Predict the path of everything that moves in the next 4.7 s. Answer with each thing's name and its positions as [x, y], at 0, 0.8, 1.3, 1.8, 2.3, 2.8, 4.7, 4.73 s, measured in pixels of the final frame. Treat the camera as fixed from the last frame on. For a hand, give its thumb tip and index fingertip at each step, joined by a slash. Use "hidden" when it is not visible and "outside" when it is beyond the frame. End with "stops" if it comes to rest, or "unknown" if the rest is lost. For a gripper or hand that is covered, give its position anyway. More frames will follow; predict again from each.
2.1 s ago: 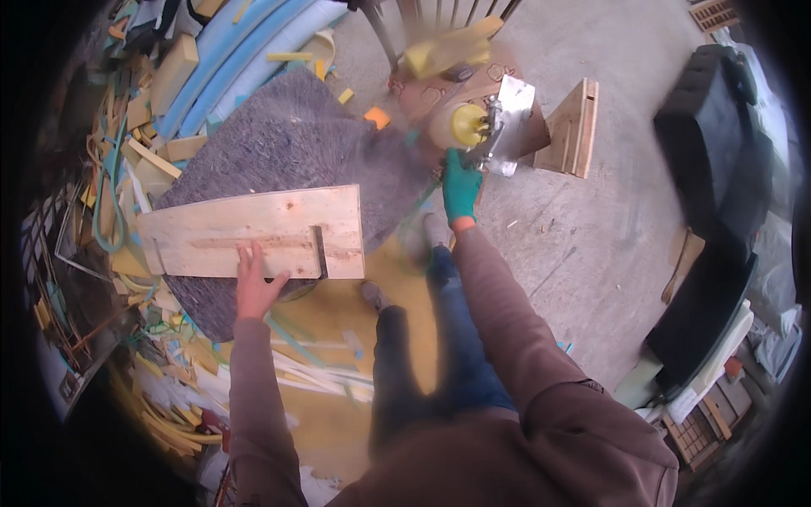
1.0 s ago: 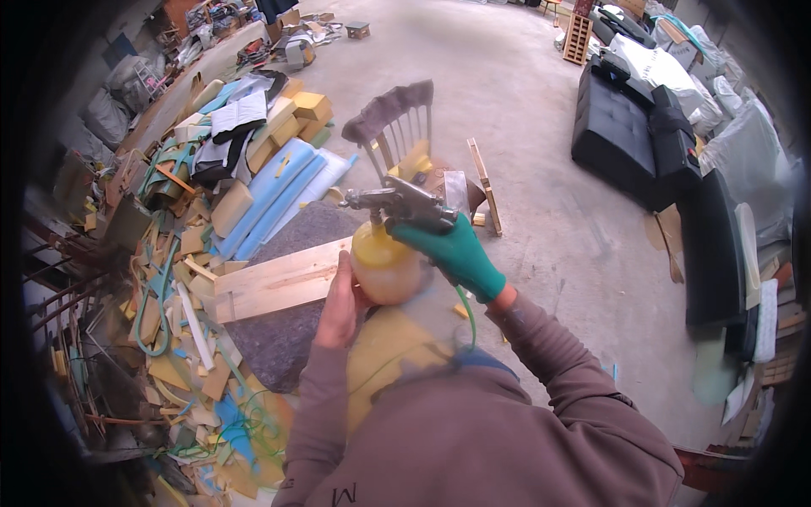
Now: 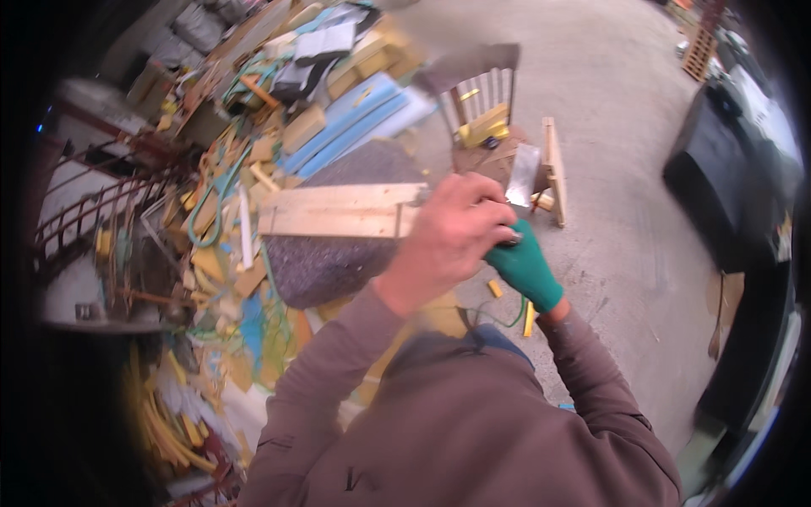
slotted wooden board: [342, 210] [363, 210] [358, 227] stops
glue spray gun with yellow-lidded cup: [488, 222] [484, 267] [456, 258] [454, 245] [457, 242] [448, 259] [478, 221] [482, 210]
left hand: [503, 236]/[505, 223] [426, 240]/[406, 225] [394, 261]/[373, 230] [376, 263]/[360, 223] [375, 264]/[359, 222] [367, 263]/[357, 222] [366, 257]/[361, 217] [365, 256]/[358, 215]
right hand: [476, 242]/[473, 224] [484, 270]/[489, 259] [454, 261]/[456, 252] [451, 242]/[454, 237] [454, 238]/[457, 235] [446, 256]/[449, 254] [474, 221]/[480, 216] [479, 209]/[484, 204]

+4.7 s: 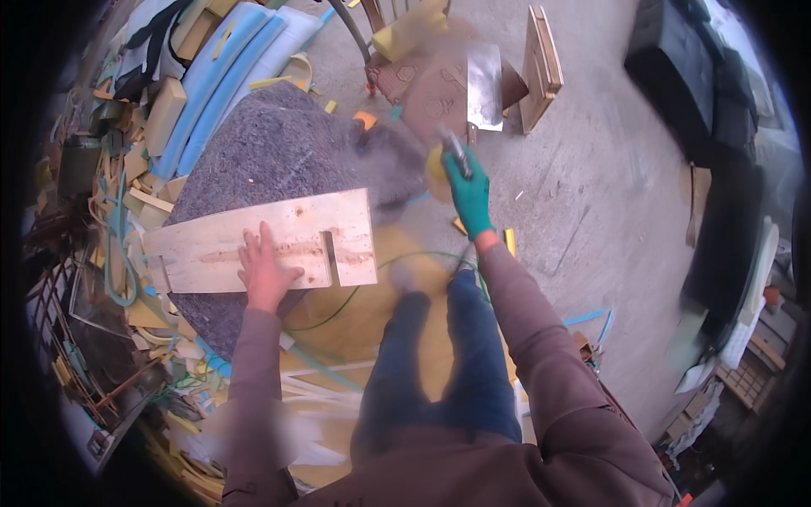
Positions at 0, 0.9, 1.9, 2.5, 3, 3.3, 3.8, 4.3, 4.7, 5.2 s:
slotted wooden board: [262, 245] [259, 250] [261, 248] [285, 238] stops
glue spray gun with yellow-lidded cup: [447, 160] [446, 95] stops
pale yellow foam block: [418, 25] [418, 25] [442, 233] [393, 236] [433, 248] [446, 211] [423, 223] [389, 232] stops
left hand: [297, 277]/[261, 224] [302, 284]/[260, 230] [295, 243]/[276, 209] [355, 185]/[359, 188] [393, 210]/[395, 173] [399, 194]/[406, 200] [391, 242]/[395, 256] [356, 182]/[359, 188] [355, 182]/[360, 187] [370, 192]/[369, 183]
right hand: [444, 160]/[449, 148] [478, 62]/[486, 44] [448, 206]/[455, 185] [399, 215]/[409, 192] [423, 224]/[405, 223] [431, 235]/[437, 213] [430, 220]/[433, 198] [390, 230]/[409, 209] [384, 230]/[405, 207] [382, 233]/[404, 208]

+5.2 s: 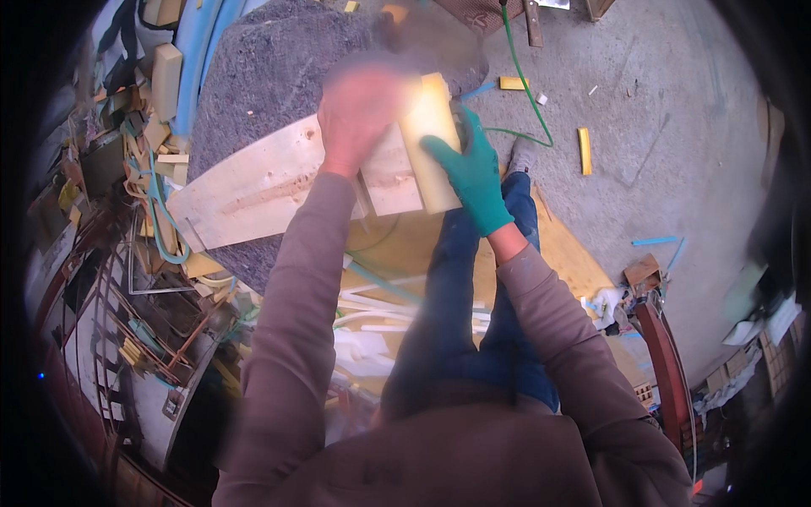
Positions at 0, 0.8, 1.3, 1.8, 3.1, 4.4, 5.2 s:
slotted wooden board: [294, 177] [289, 186] [284, 183] [281, 183] [278, 177] [270, 180] [269, 193]
left hand: [399, 93]/[397, 81] [401, 92]/[397, 84] [402, 91]/[397, 84] [402, 91]/[399, 85] [379, 83]/[376, 91] [375, 87]/[377, 91] [284, 216]/[301, 207]
right hand: [424, 143]/[452, 107] [442, 181]/[455, 150] [443, 174]/[459, 148] [421, 164]/[438, 141] [415, 138]/[440, 125] [420, 129]/[410, 99] [316, 126]/[330, 104]

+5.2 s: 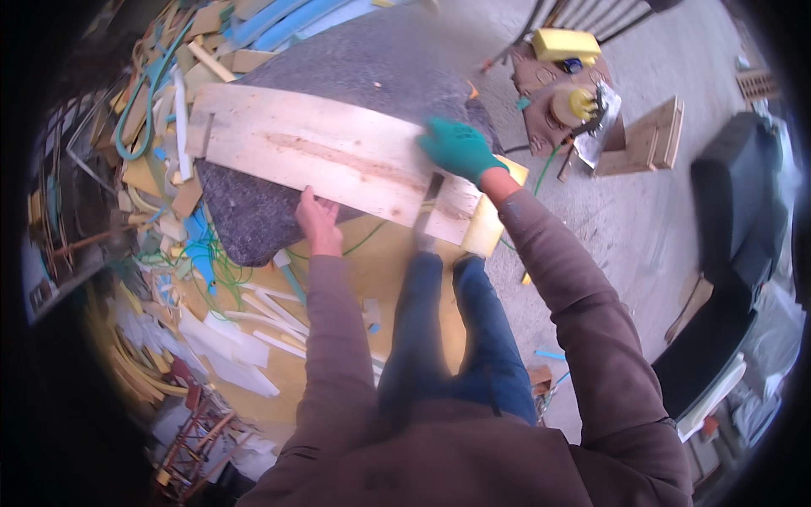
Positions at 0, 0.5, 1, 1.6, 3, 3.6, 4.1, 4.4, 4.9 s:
slotted wooden board: [332, 155] [288, 200] [393, 184] [413, 160] stops
glue spray gun with yellow-lidded cup: [579, 109] [579, 109] [579, 109] [579, 109] [595, 225] [560, 243] [563, 236] [566, 230] [554, 245]
pale yellow foam block: [492, 213] [396, 310] [327, 224] [240, 98] [206, 107] stops
left hand: [305, 183]/[316, 186] [228, 189]/[248, 194] [256, 163]/[252, 170] [357, 125]/[352, 104] [393, 179]/[369, 142] [390, 183]/[362, 119] stops
right hand: [415, 137]/[427, 129] [377, 219]/[384, 207] [591, 187]/[554, 169] [500, 221]/[483, 213] [571, 230]/[587, 217] [547, 235]/[546, 222] [552, 227]/[551, 217] [557, 220]/[556, 211] [546, 238]/[544, 230]

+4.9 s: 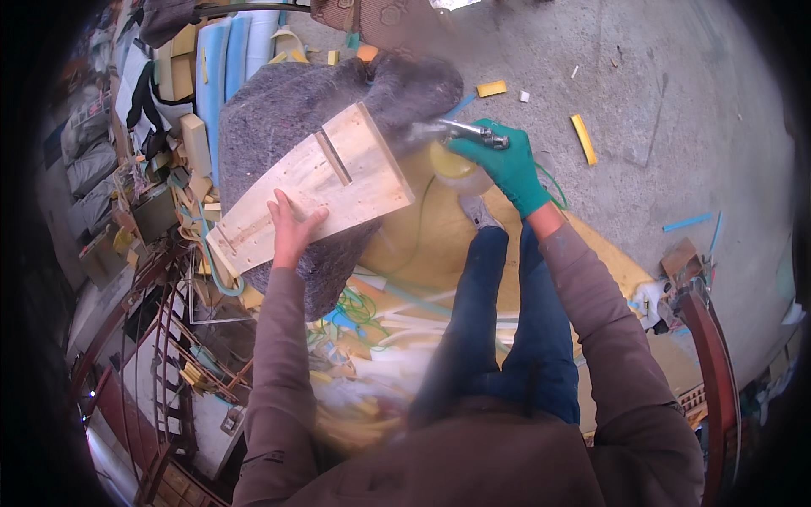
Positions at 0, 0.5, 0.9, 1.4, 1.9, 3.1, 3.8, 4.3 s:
slotted wooden board: [316, 189] [316, 188] [316, 188] [308, 197] [292, 203] [284, 203] [281, 209] [305, 195]
glue spray gun with yellow-lidded cup: [459, 148] [470, 185] [475, 207] [377, 12] outside stops
yellow foam block: outside outside outside outside outside outside [441, 191] [423, 140]
right hand: [454, 145]/[454, 135] [466, 188]/[469, 174] [469, 212]/[472, 195] [369, 17]/[380, 0] [384, 5]/outside outside [446, 109]/[440, 84] [412, 137]/[440, 96]

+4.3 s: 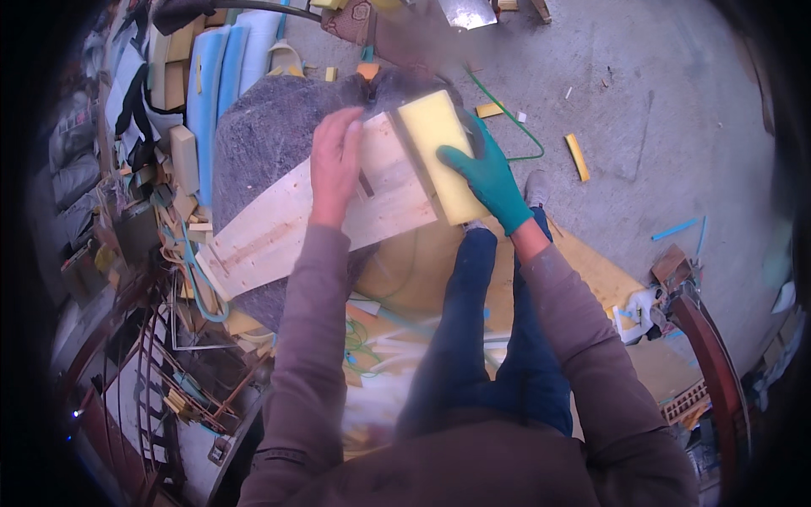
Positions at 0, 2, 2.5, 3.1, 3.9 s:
left hand: [360, 125]/[361, 114] [379, 117]/[376, 102] [329, 160]/[308, 138] stops
right hand: [437, 152]/[459, 113] [431, 176]/[451, 127] [428, 157]/[450, 112] [429, 163]/[452, 116] [425, 165]/[446, 116]

